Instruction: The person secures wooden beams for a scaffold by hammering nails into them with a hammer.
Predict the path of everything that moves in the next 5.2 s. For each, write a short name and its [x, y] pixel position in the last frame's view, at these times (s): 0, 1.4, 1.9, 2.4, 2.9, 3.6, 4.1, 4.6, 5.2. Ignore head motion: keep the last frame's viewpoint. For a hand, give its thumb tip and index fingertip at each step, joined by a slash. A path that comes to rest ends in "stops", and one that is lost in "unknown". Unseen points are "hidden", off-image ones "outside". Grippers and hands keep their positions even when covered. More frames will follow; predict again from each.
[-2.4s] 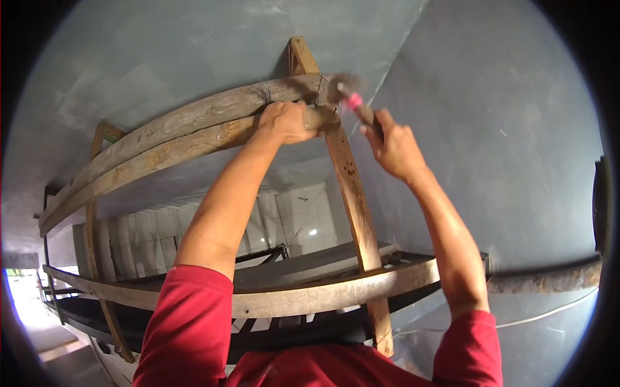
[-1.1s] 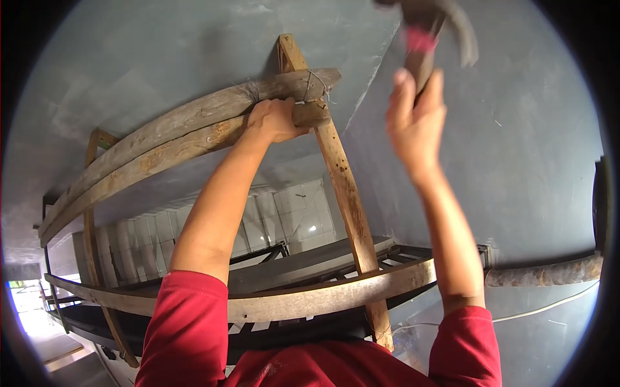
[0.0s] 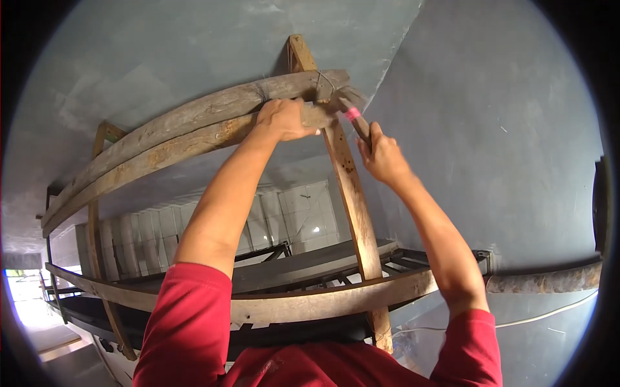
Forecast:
claw hammer with pink band: [355, 115] [358, 102] [340, 104] [360, 103] [357, 106] [365, 106] [460, 179] [445, 242] [192, 363]
left hand: [316, 134]/[296, 112] [316, 129]/[294, 106] [316, 131]/[295, 107] [315, 131]/[295, 107] [315, 132]/[295, 107] [311, 135]/[295, 105] [304, 122]/[286, 99] [196, 285]/[186, 231] outside
right hand: [361, 138]/[372, 134] [362, 123]/[376, 123] [354, 130]/[366, 124] [362, 127]/[375, 128] [358, 132]/[371, 133] [368, 130]/[379, 135] [451, 201]/[450, 212] [417, 268]/[416, 271] [209, 367]/[215, 351]

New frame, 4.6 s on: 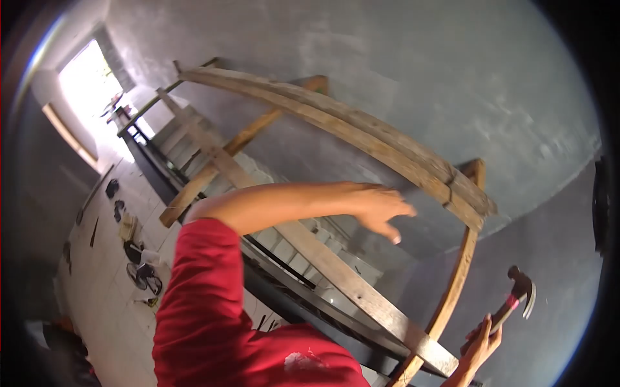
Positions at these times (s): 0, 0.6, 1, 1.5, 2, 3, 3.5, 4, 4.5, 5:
claw hammer with pink band: [510, 305] [438, 269] [301, 235] [188, 214] [110, 162] [84, 142] [108, 141] [121, 152] [123, 155] [129, 154]
left hand: [392, 242]/[410, 212] [93, 246]/[96, 254] [124, 333]/[128, 346] [116, 337]/[119, 348] [91, 292]/[89, 304] [81, 180]/[81, 185] [113, 154]/[113, 158] [137, 150]/[137, 154] stops
right hand: [491, 314]/[486, 319] [405, 288]/[411, 282] [285, 265]/[298, 266] [187, 246]/[201, 252] [111, 195]/[124, 193] [78, 152]/[79, 151] [102, 146]/[103, 146] [114, 155]/[115, 155] [116, 156]/[118, 157] [122, 156]/[123, 157]

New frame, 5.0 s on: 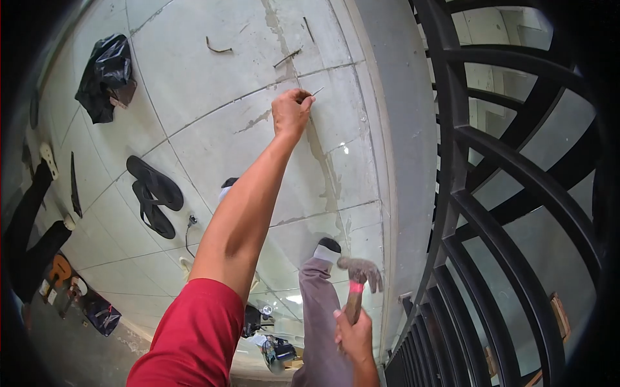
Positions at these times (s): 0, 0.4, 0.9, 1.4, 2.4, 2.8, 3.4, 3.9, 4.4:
claw hammer with pink band: [356, 289] [373, 189] [344, 119] [332, 115] [336, 111] [334, 110] [371, 177] [358, 256] outside
metal nail: [314, 94] [318, 98] [318, 96] [314, 96] [315, 94] [312, 94] [315, 93] [282, 143] hidden
left hand: [312, 99]/[309, 97] [310, 102]/[308, 97] [310, 98]/[307, 95] [309, 97]/[307, 94] [310, 95]/[305, 92] [311, 96]/[304, 95] [310, 95]/[306, 92] [278, 148]/[276, 147] outside
right hand: [336, 313]/[340, 315] [355, 213]/[362, 217] [337, 140]/[349, 132] [331, 133]/[340, 122] [333, 131]/[342, 121] [331, 130]/[340, 119] [358, 195]/[367, 189] [347, 277]/[356, 267] outside

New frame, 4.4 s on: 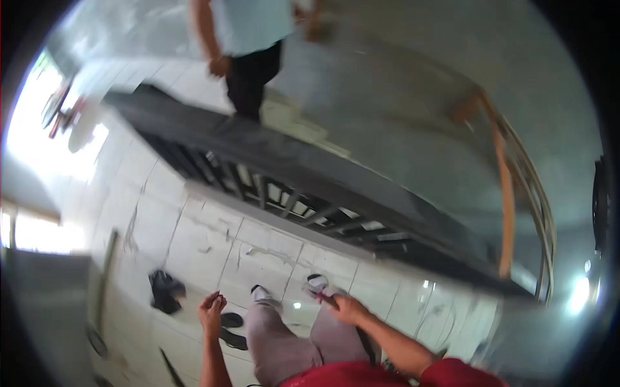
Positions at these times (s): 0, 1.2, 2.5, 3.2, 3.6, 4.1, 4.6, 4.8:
claw hammer with pink band: [323, 297] [364, 304] [413, 292] [528, 252] [557, 223] [519, 171] [503, 162] [504, 160]
long brown wooden beam: [528, 198] [528, 198] [528, 198] [528, 198] [528, 198] [528, 198] [524, 173] [524, 170]
left hand: [217, 298]/[218, 293] outside [188, 157]/[191, 153] [469, 123]/[466, 124] [498, 135]/[493, 135] [490, 129]/[487, 130] [491, 124]/[487, 125] [492, 123]/[487, 124]
right hand: [329, 307]/[333, 299] [369, 315]/[373, 311] [404, 316]/[406, 308] [519, 258]/[520, 259] [549, 217]/[548, 217] [516, 159]/[512, 160] [501, 148]/[496, 145] [503, 148]/[499, 143]

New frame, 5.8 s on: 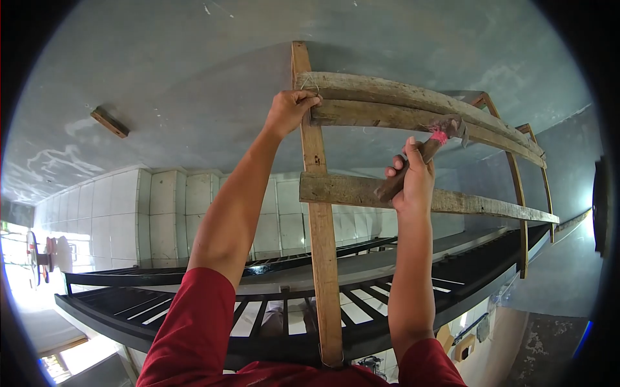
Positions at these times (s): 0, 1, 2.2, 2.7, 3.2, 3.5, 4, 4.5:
claw hammer with pink band: [438, 140] [382, 131] [349, 98] [361, 94] [346, 99] [346, 101] [362, 78] [383, 82]
right hand: [414, 137]/[413, 147] [363, 160]/[373, 158] [344, 115]/[357, 109] [358, 110]/[368, 109] [349, 112]/[358, 112] [349, 114]/[360, 114] [355, 94]/[365, 94] [375, 107]/[386, 110]

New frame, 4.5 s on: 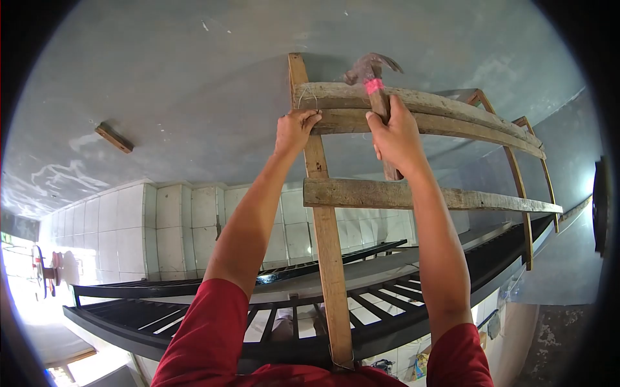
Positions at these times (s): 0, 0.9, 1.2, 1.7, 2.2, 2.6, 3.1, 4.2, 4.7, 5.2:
claw hammer with pink band: [375, 88] [348, 101] [337, 109] [338, 101] [357, 84] [351, 81] [371, 83] [335, 112] [342, 102] [403, 90]
left hand: [319, 117]/[316, 111] [370, 158]/[358, 123] [373, 160]/[360, 128] [375, 163]/[362, 130] [370, 155]/[356, 119] [366, 156]/[358, 121] [365, 160]/[352, 119] [373, 183]/[353, 180] [373, 186]/[354, 175] [384, 151]/[363, 117]
right hand: [369, 113]/[380, 115] [349, 119]/[358, 111] [339, 120]/[349, 112] [337, 119]/[350, 119] [351, 103]/[361, 100] [350, 100]/[362, 99] [368, 106]/[379, 105] [346, 124]/[354, 118] [351, 125]/[359, 120] [407, 122]/[412, 128]

